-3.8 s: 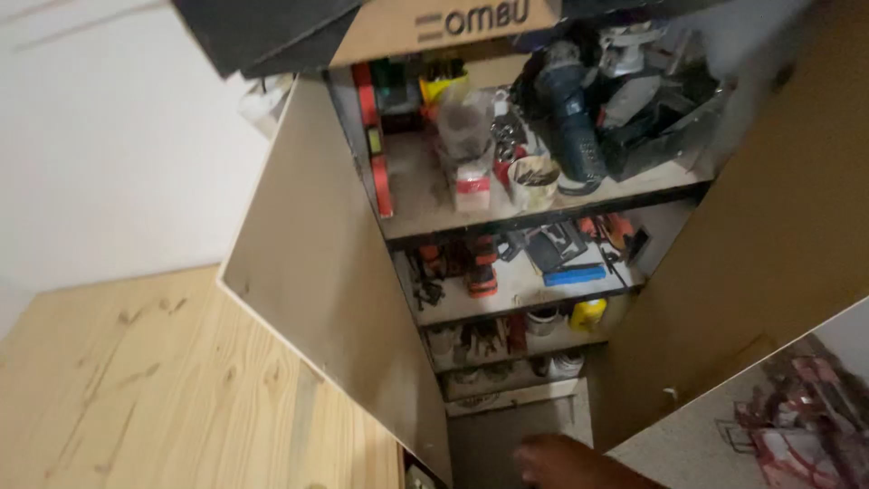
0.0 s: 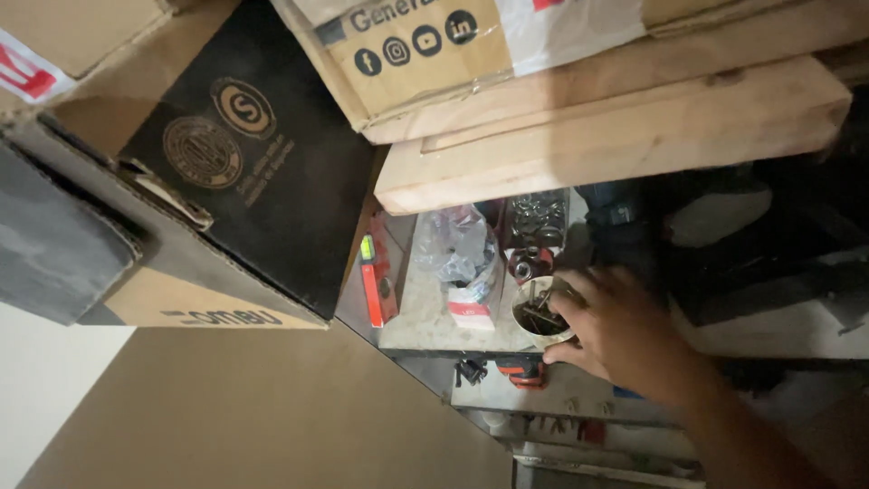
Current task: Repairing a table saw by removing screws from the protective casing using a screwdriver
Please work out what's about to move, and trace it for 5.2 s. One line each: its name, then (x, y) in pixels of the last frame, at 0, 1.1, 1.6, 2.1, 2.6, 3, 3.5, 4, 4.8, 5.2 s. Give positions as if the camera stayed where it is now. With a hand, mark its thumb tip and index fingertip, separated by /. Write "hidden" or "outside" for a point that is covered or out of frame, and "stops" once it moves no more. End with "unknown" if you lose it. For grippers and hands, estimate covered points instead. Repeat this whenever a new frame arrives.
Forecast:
round cup of screws: (542, 308) (554, 337) (559, 344) (555, 338) (553, 332) (559, 334) (555, 330) (546, 333) stops
dark metal bolt: hidden hidden hidden hidden hidden hidden hidden hidden (531, 470) outside
short silver bolt: hidden hidden hidden hidden hidden hidden hidden (542, 394) (452, 476) outside
right hand: (545, 363)/(553, 305) (546, 367)/(583, 335) (554, 370)/(591, 342) (555, 365)/(591, 337) (571, 369)/(582, 322) (568, 368)/(569, 314) (557, 369)/(582, 308) (557, 397)/(554, 353) (530, 486)/(543, 463) outside

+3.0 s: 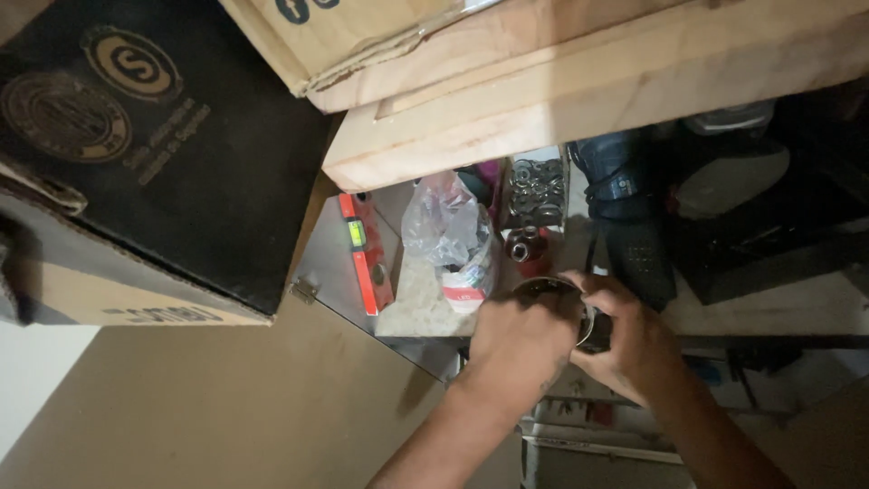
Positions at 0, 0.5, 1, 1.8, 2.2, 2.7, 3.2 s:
round cup of screws: (555, 307) (552, 303) (538, 306) stops
dark metal bolt: hidden hidden hidden (515, 449) (492, 484) outside (480, 487)
short silver bolt: hidden hidden (534, 370) (430, 456) outside outside outside
left hand: (546, 336)/(554, 335) (530, 342)/(541, 323) (525, 371)/(533, 383) (435, 470)/(432, 441) outside outside outside
right hand: (565, 342)/(566, 286) (554, 344)/(580, 280) (549, 372)/(546, 326) (514, 466)/(527, 442) outside/(493, 477) outside/(491, 471) outside/(487, 473)

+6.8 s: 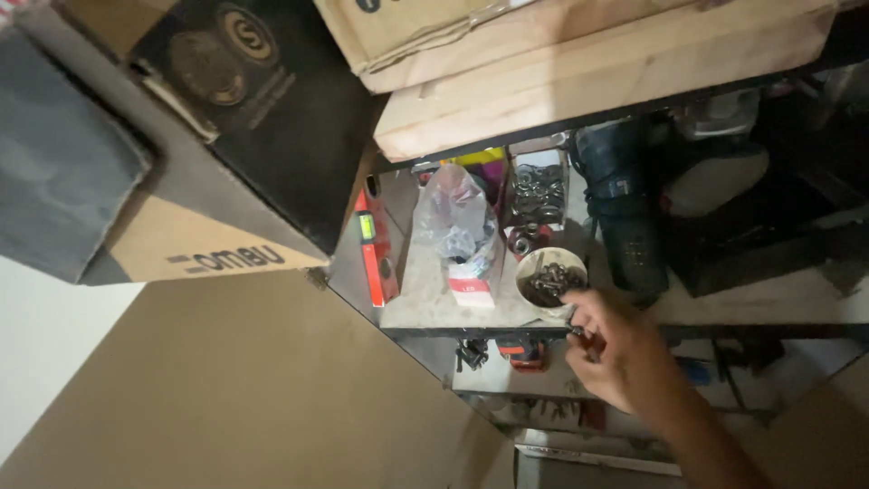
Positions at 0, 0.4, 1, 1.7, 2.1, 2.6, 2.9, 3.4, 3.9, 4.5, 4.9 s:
round cup of screws: (553, 281) (547, 293) (552, 296) stops
long silver screw: hidden hidden hidden hidden hidden hidden hidden (565, 316) (559, 319) (543, 316) (546, 315)
right hand: (572, 352)/(566, 305) (566, 348)/(563, 327) (566, 352)/(561, 329) (568, 351)/(566, 335) (565, 352)/(563, 334) stops

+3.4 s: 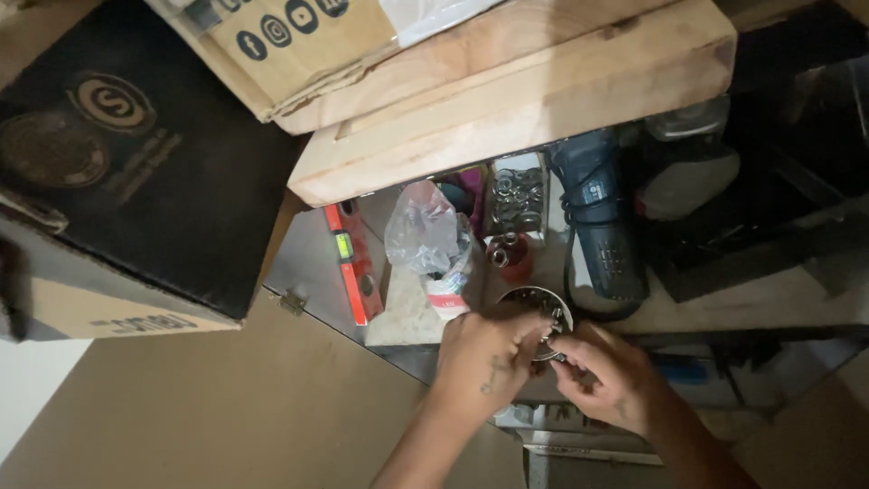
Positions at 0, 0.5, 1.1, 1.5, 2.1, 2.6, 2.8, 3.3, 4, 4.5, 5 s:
round cup of screws: (535, 319) (535, 312) (533, 314) (535, 315) (533, 318) (534, 311) (537, 314) (537, 313) (529, 294) stops
dark metal bolt: (562, 359) (561, 356) (559, 355) (560, 355) (560, 357) (560, 355) (561, 355) (564, 356) hidden hidden (594, 428)
long silver screw: (551, 330) (542, 336) (529, 331) (531, 329) (533, 335) hidden hidden hidden hidden hidden hidden
silver bolt: hidden hidden hidden hidden hidden hidden hidden (564, 334) (535, 379) (530, 406) (465, 431)
left hand: (512, 344)/(549, 340) (538, 341)/(548, 336) (512, 339)/(515, 329) (517, 335)/(520, 327) (524, 346)/(527, 338) (529, 330)/(541, 336) (533, 354)/(534, 366) (550, 340)/(565, 327) (524, 378)/(538, 376) (520, 404)/(536, 399) (472, 450)/(487, 428)
right hand: (557, 364)/(552, 346) (557, 364)/(551, 341) (556, 359)/(552, 343) (555, 360)/(552, 342) (557, 358)/(552, 341) (564, 357)/(552, 344) (567, 361)/(558, 349) (563, 364)/(555, 340) (557, 348)/(570, 308) (576, 391)/(568, 399) (547, 431)/(537, 418)

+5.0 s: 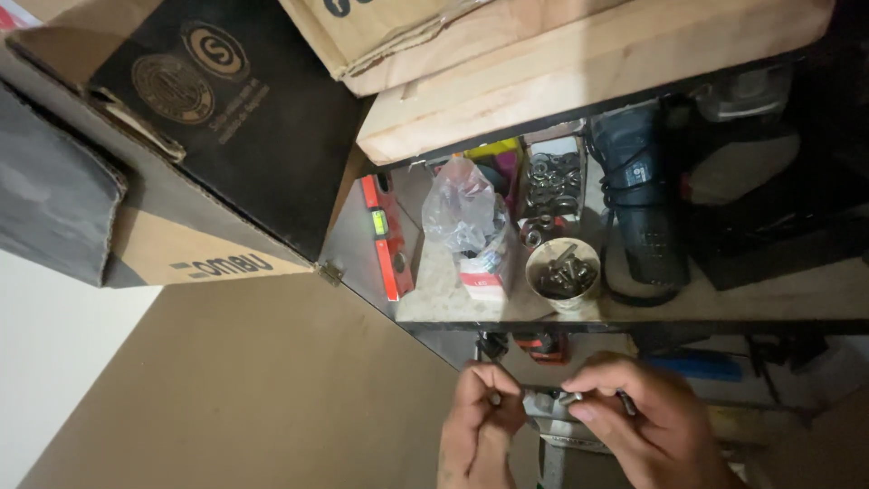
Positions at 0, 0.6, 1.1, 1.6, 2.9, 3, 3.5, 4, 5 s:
round cup of screws: (563, 273) (563, 273) (563, 273) (563, 273) (563, 273) (563, 273) (563, 273) (563, 273) (556, 311)
silver bolt: (496, 399) (498, 400) (516, 440) (510, 442) (524, 447) (521, 447) hidden hidden hidden
thin silver screw: (572, 398) (562, 424) (543, 435) (532, 430) (543, 443) (543, 442) (582, 385) (607, 347) hidden
left hand: (502, 418)/(517, 398) (502, 422)/(492, 403) (526, 447)/(514, 425) (521, 448)/(515, 427) (536, 455)/(536, 447) (535, 452)/(535, 452) (498, 481)/(517, 456) (556, 355)/(541, 317) (531, 339)/(543, 331)
right hand: (577, 404)/(568, 391) (562, 428)/(561, 413) (542, 432)/(540, 418) (527, 425)/(524, 418) (527, 433)/(534, 428) (533, 430)/(539, 426) (545, 473)/(545, 456) (606, 358)/(609, 348) (590, 325)/(592, 324)

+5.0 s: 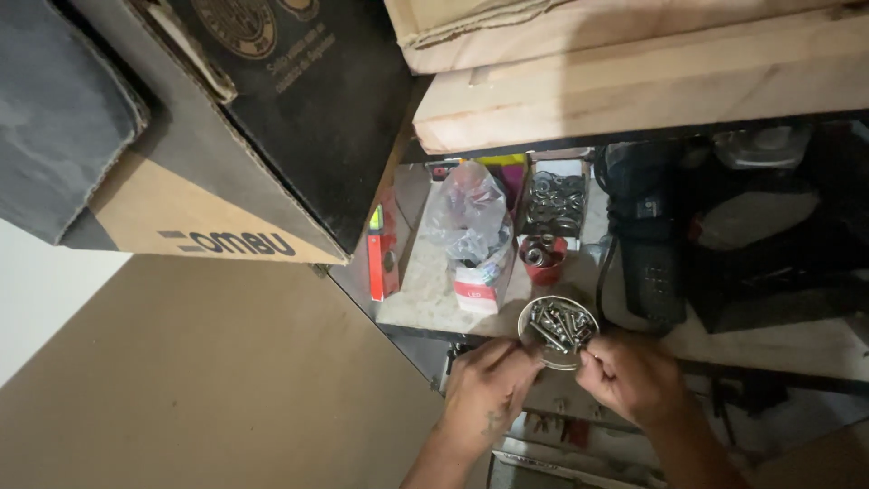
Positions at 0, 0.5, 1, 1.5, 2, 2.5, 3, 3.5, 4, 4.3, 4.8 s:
round cup of screws: (558, 331) (552, 329) (554, 326) (557, 321) (558, 310) (565, 299) stops
thin silver screw: hidden hidden hidden hidden hidden hidden hidden (580, 342) (546, 377) (551, 398) (536, 425)
small silver bolt: hidden hidden hidden hidden hidden hidden (561, 309) (566, 348) (539, 375) (523, 392) (494, 421)
left hand: (531, 358)/(547, 352) (528, 357)/(539, 353) (506, 353)/(526, 314) (525, 351)/(529, 306) (528, 339)/(514, 331) (529, 316)/(523, 317) (554, 308)/(566, 312) (559, 349)/(578, 349) (499, 378)/(516, 379) (494, 380)/(478, 392) (497, 426)/(497, 403)
right hand: (587, 350)/(590, 349) (584, 346)/(587, 349) (581, 352)/(585, 348) (577, 346)/(584, 341) (579, 337)/(585, 337) (583, 318)/(589, 324) (581, 303)/(577, 296) (578, 362)/(568, 334) (559, 377)/(547, 361) (562, 404)/(560, 396) (525, 439)/(544, 426)

